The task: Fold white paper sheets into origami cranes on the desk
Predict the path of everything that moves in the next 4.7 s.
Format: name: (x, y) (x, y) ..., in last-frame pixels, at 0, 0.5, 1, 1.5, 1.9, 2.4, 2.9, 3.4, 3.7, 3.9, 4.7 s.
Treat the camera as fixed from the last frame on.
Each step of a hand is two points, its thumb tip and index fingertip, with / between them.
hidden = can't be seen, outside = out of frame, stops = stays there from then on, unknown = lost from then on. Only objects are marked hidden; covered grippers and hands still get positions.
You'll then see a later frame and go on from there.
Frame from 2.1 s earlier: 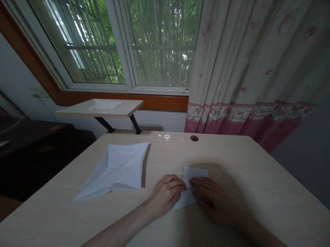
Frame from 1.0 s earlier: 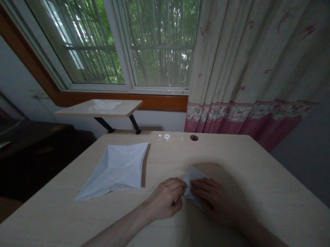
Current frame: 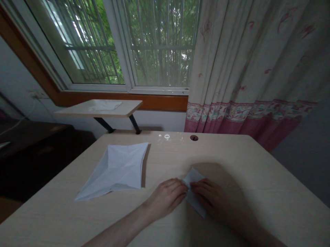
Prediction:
right hand: (198, 195)/(190, 192) (200, 195)/(188, 190) (200, 197)/(189, 192) (203, 196)/(190, 192) (205, 195)/(190, 192) (205, 194)/(189, 191) (205, 196)/(190, 192) (203, 199)/(189, 194) (200, 199)/(188, 194) (198, 203)/(188, 192) (198, 216)/(188, 192)

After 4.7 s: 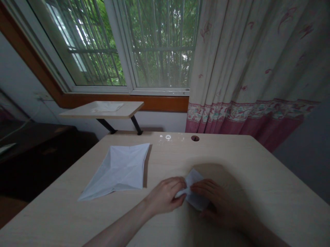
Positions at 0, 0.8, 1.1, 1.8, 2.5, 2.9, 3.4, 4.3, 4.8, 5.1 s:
partly folded white origami paper: (192, 189) (193, 187) (196, 187) (192, 182) (190, 183) (188, 184) (190, 184) (191, 192) (191, 193) (188, 191)
left hand: (184, 195)/(188, 190) (185, 195)/(190, 193) (183, 193)/(189, 192) (184, 181)/(182, 177) (182, 181)/(184, 177) (181, 178)/(184, 177) (183, 184)/(185, 182) (184, 190)/(186, 186) (186, 191)/(186, 185) (184, 187)/(186, 184)
right hand: (199, 217)/(190, 192) (204, 197)/(196, 190) (205, 201)/(197, 185) (210, 185)/(200, 177) (202, 190)/(191, 181) (201, 193)/(190, 185) (197, 194)/(189, 183) (201, 192)/(193, 190) (202, 194)/(195, 194) (201, 196)/(190, 187)

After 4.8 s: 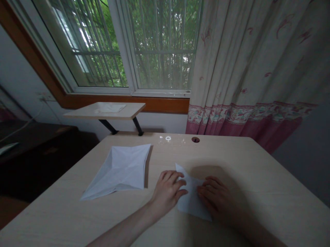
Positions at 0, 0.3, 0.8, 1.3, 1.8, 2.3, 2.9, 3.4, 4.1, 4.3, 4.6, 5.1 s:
left hand: (186, 192)/(186, 186) (184, 188)/(187, 184) (182, 186)/(188, 185) (186, 188)/(191, 182) (192, 217)/(189, 173) (193, 213)/(189, 173) (196, 216)/(192, 201) (196, 215)/(190, 190) (196, 214)/(187, 185) (195, 212)/(186, 187) (194, 210)/(185, 183) (193, 210)/(184, 186)
right hand: (202, 195)/(196, 195) (201, 196)/(191, 188) (201, 222)/(191, 190) (199, 215)/(193, 193) (200, 200)/(194, 194) (202, 196)/(194, 191) (205, 189)/(197, 184) (209, 193)/(206, 193) (207, 188)/(195, 179) (207, 188)/(197, 179) (207, 188)/(196, 180) (208, 188)/(197, 182)

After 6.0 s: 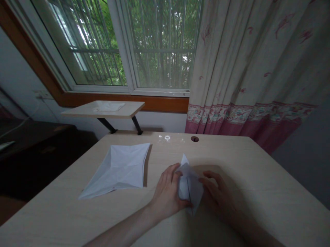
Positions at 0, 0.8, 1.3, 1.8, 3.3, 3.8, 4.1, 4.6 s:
left hand: (189, 205)/(183, 174) (188, 208)/(189, 175) (187, 208)/(190, 172) (189, 206)/(185, 171) (182, 184)/(181, 181) (182, 187)/(184, 176) (179, 193)/(185, 183) (184, 190)/(184, 188)
right hand: (207, 188)/(200, 181) (206, 185)/(200, 181) (203, 187)/(197, 180) (201, 187)/(191, 177) (200, 185)/(194, 181) (203, 186)/(196, 176) (204, 187)/(195, 180) (202, 189)/(194, 189)

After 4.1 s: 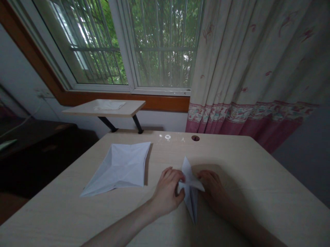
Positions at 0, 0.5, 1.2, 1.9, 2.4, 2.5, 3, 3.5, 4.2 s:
left hand: (180, 192)/(185, 182) (184, 189)/(185, 187) (185, 189)/(188, 193) (188, 212)/(189, 192) (188, 219)/(190, 192) (185, 211)/(190, 193) (183, 197)/(189, 192) (183, 201)/(190, 186) (180, 198)/(190, 188)
right hand: (205, 186)/(196, 179) (203, 188)/(195, 188) (200, 189)/(196, 191) (199, 201)/(201, 203) (198, 213)/(202, 207) (199, 216)/(202, 207) (199, 227)/(200, 205) (202, 194)/(192, 185) (201, 191)/(193, 185)

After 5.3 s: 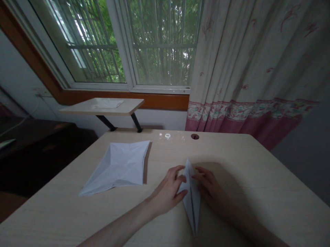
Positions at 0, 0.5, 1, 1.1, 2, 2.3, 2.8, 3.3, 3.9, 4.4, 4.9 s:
partly folded white origami paper: (190, 191) (191, 192) (190, 187) (190, 186) (190, 180) (190, 181) (190, 183) stops
left hand: (184, 191)/(187, 183) (188, 203)/(197, 197) (190, 201)/(191, 195) (192, 205)/(190, 193) (183, 191)/(189, 189) (182, 192)/(188, 190) (180, 197)/(188, 195) (186, 192)/(186, 193) (185, 189)/(185, 190) (186, 190)/(184, 189) (186, 191)/(183, 188)
right hand: (201, 186)/(191, 178) (201, 188)/(189, 179) (204, 185)/(194, 178) (204, 185)/(194, 178) (205, 191)/(195, 185) (200, 191)/(194, 191) (197, 191)/(197, 196) (198, 190)/(196, 194) (198, 187)/(195, 190) (197, 186)/(196, 187) (200, 184)/(196, 185)

